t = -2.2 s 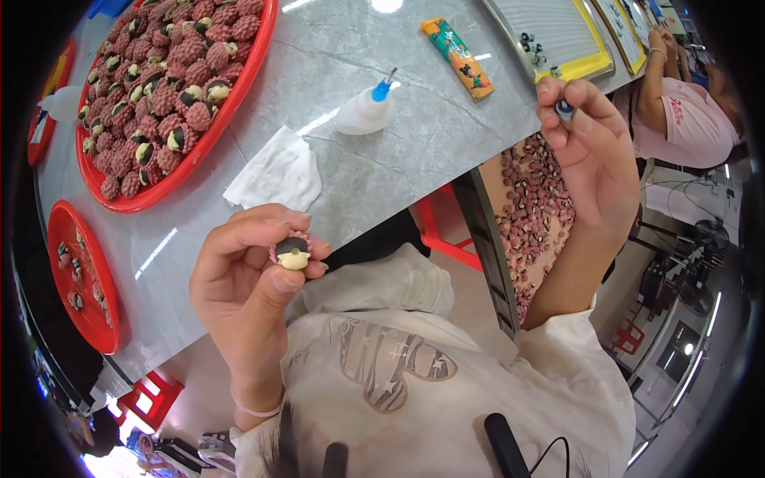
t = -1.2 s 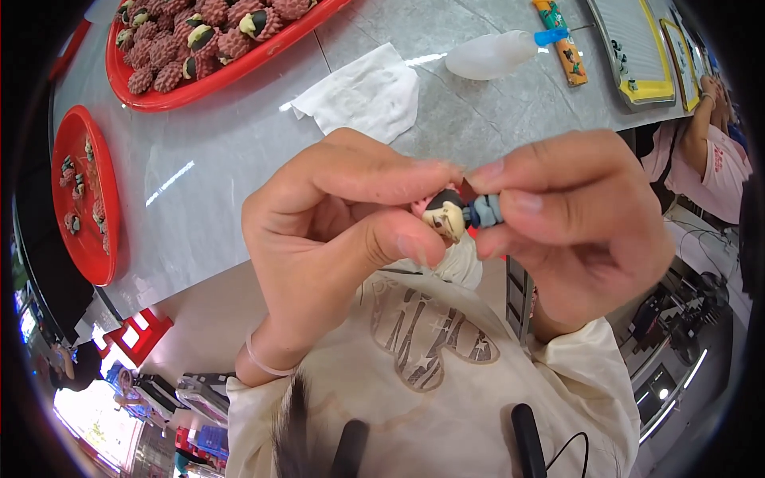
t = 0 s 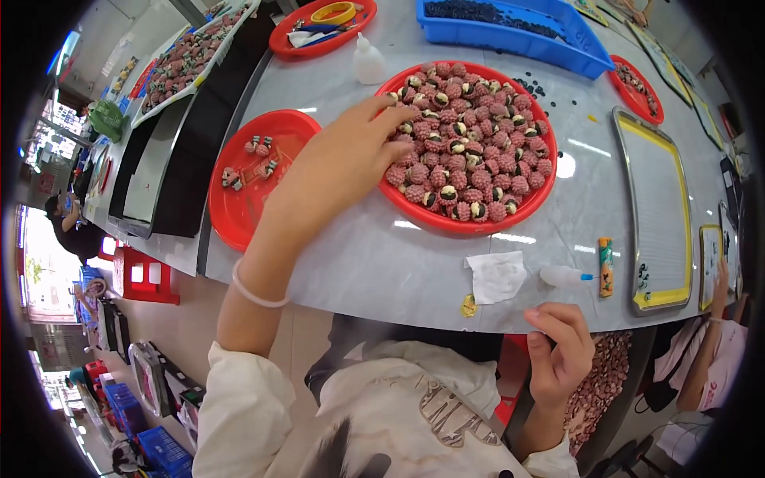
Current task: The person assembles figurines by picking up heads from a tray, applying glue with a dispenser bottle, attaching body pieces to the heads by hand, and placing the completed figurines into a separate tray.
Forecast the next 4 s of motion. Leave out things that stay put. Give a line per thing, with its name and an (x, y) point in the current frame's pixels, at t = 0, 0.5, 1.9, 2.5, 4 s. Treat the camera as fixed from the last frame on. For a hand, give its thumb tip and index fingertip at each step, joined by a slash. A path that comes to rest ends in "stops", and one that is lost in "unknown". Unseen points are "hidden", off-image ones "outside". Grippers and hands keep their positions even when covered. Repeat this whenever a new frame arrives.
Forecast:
clear glue bottle with blue needle tip: (561, 276) (561, 276) (537, 267) (592, 311) (616, 295)
pink figurine head: hidden hidden (486, 284) (499, 305) (503, 312)
left hand: (396, 142)/(404, 113) (423, 149)/(436, 132) (488, 294)/(491, 266) (500, 317)/(503, 293) (505, 321)/(507, 293)
right hand: (538, 333)/(542, 317) (570, 319)/(566, 312) (534, 285)/(542, 256) (609, 328)/(601, 289) (619, 309)/(632, 291)

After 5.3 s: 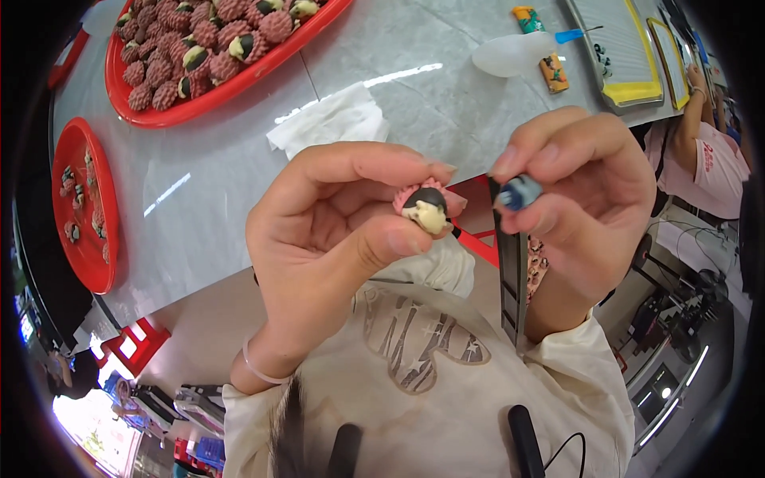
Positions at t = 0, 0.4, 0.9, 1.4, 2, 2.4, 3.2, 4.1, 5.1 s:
clear glue bottle with blue needle tip: (516, 54) (516, 54) (516, 54) (516, 54) (516, 54) (516, 54) (556, 111) (573, 194) (474, 74)
pink figurine head: (424, 207) (414, 226) (407, 215) (69, 215) hidden hidden hidden hidden hidden
blue-gray figurine body: (519, 192) (467, 221) (458, 213) (78, 211) hidden hidden hidden hidden hidden
pink figurine head: hidden hidden hidden hidden hidden hidden (328, 170) (368, 172) (362, 186)
left hand: (434, 228)/(395, 151) (412, 268)/(396, 189) (418, 278)/(383, 182) (70, 227)/(56, 206) (55, 157)/(64, 133) outside (332, 200)/(330, 131) (386, 203)/(360, 128) (366, 202)/(346, 155)
right hand: (544, 212)/(549, 139) (465, 235)/(499, 219) (447, 214)/(463, 212) (514, 213)/(513, 135) (546, 152)/(531, 124) (576, 145)/(560, 127) (592, 150)/(557, 64) (612, 245)/(618, 130) (614, 79)/(615, 63)

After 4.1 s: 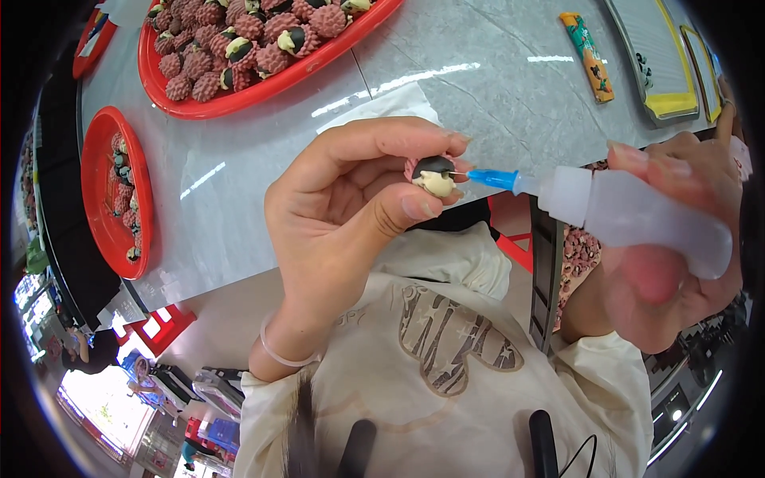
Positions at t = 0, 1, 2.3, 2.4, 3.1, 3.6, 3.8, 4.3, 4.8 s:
clear glue bottle with blue needle tip: (628, 213) (530, 80) (530, 80) (530, 80) (530, 80) (530, 80) (530, 80) (601, 114) (601, 151)
pink figurine head: (433, 174) (424, 188) (489, 234) (481, 233) hidden hidden hidden hidden hidden
blue-gray figurine body: hidden (647, 82) (525, 230) (509, 231) hidden hidden hidden hidden hidden
pink figurine head: hidden hidden hidden hidden hidden hidden (169, 31) (346, 175) (406, 191)
left hand: (452, 207)/(423, 128) (429, 205)/(406, 155) (492, 285)/(469, 206) (487, 278)/(459, 211) (83, 164)/(85, 128) (205, 44)/(214, 6) (192, 25)/outside (342, 208)/(346, 135) (403, 220)/(400, 141)
right hand: (655, 264)/(666, 150) (655, 90)/(656, 73) (525, 251)/(567, 228) (514, 235)/(552, 232) (649, 216)/(613, 122) (650, 136)/(632, 101) (583, 95)/(582, 57) (631, 140)/(599, 67) (666, 199)/(602, 85)

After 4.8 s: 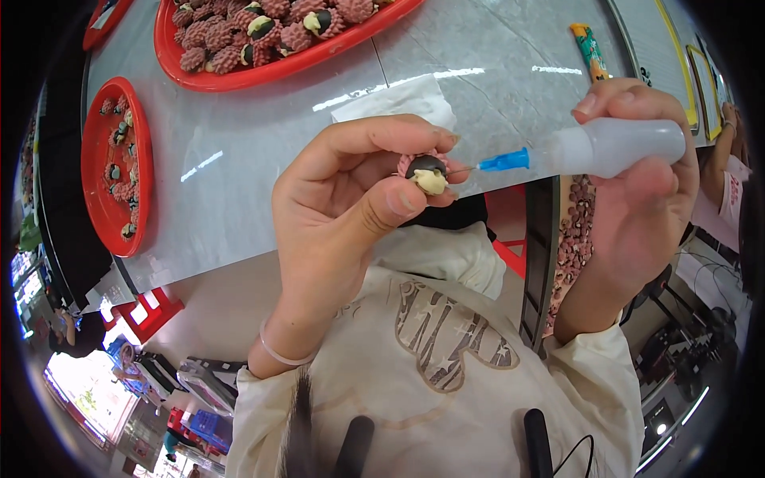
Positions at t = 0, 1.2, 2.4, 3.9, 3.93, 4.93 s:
clear glue bottle with blue needle tip: (610, 147) (541, 70) (540, 70) (540, 70) (540, 70) (616, 138)
pink figurine head: (424, 172) (437, 180) (497, 203) hidden hidden hidden
left hand: (425, 196)/(418, 126) (429, 206)/(420, 154) (511, 222)/(472, 151) (183, 60)/(194, 19) (203, 49)/(214, 15) (393, 179)/(372, 103)
right hand: (669, 193)/(611, 91) (535, 102)/(557, 62) (609, 229)/(614, 175) (642, 170)/(623, 115) (642, 166)/(625, 115) (633, 182)/(615, 83)

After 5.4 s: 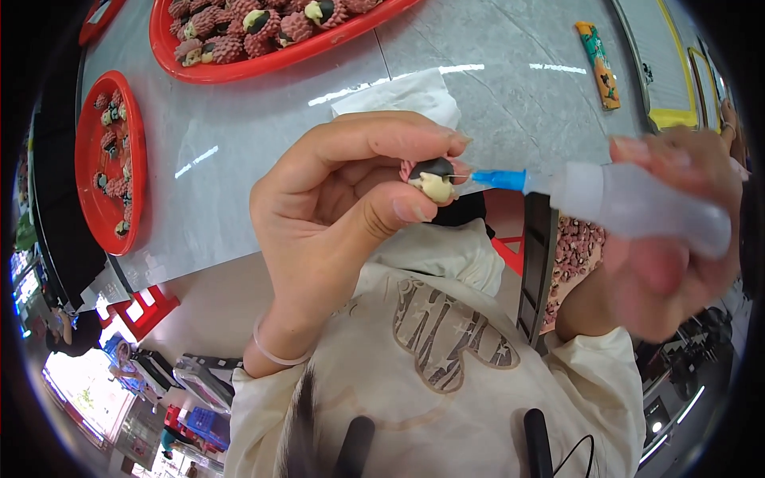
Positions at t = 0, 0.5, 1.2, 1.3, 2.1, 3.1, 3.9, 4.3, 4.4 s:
clear glue bottle with blue needle tip: (633, 204) (652, 192) (539, 64) (539, 64) (539, 64) (539, 64) (539, 64) (524, 66) (545, 72)
pink figurine head: (430, 178) (429, 165) (441, 178) (446, 181) (494, 198) (432, 207) hidden hidden hidden
blue-gray figurine body: hidden hidden (646, 77) (644, 77) (597, 179) (459, 233) hidden hidden hidden
pink figurine head: hidden hidden hidden hidden hidden hidden (233, 21) (244, 15) (219, 8)
left hand: (444, 217)/(418, 132) (445, 189)/(418, 117) (440, 194)/(420, 141) (449, 197)/(427, 144) (512, 224)/(470, 141) (484, 290)/(446, 151) (228, 28)/(239, 3) (235, 30)/(245, 5) (215, 30)/outside
right hand: (669, 245)/(638, 116) (679, 305)/(694, 165) (654, 86)/(652, 71) (656, 87)/(654, 73) (632, 202)/(613, 135) (458, 237)/(495, 203) (641, 119)/(633, 91) (517, 82)/(525, 37) (552, 80)/(555, 38)

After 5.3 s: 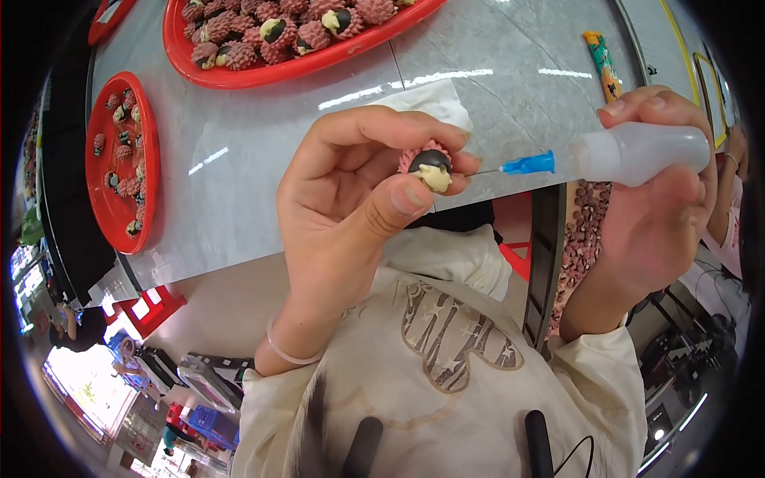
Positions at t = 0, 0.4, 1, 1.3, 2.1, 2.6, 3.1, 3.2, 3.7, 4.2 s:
clear glue bottle with blue needle tip: (633, 153) (617, 226) (582, 85) (551, 74) stops
pink figurine head: (428, 167) (435, 171) (451, 181) (436, 180) (451, 196) (493, 205) (493, 218) (493, 216) (484, 208) hidden
blue-gray figurine body: hidden hidden hidden hidden (685, 130) (592, 188) (525, 221) (523, 220) (504, 207) hidden
left hand: (422, 189)/(413, 113) (433, 195)/(427, 127) (439, 197)/(435, 143) (431, 196)/(414, 148) (447, 202)/(432, 161) (484, 221)/(479, 167) (494, 243)/(472, 178) (492, 243)/(475, 184) (477, 236)/(471, 178) (88, 136)/(89, 90)
right hand: (695, 189)/(635, 90) (617, 282)/(647, 136) (576, 112)/(609, 78) (661, 86)/(664, 68) (686, 140)/(693, 119) (601, 212)/(621, 163) (529, 224)/(559, 207) (530, 230)/(560, 214) (504, 215)/(531, 207) (647, 177)/(645, 126)

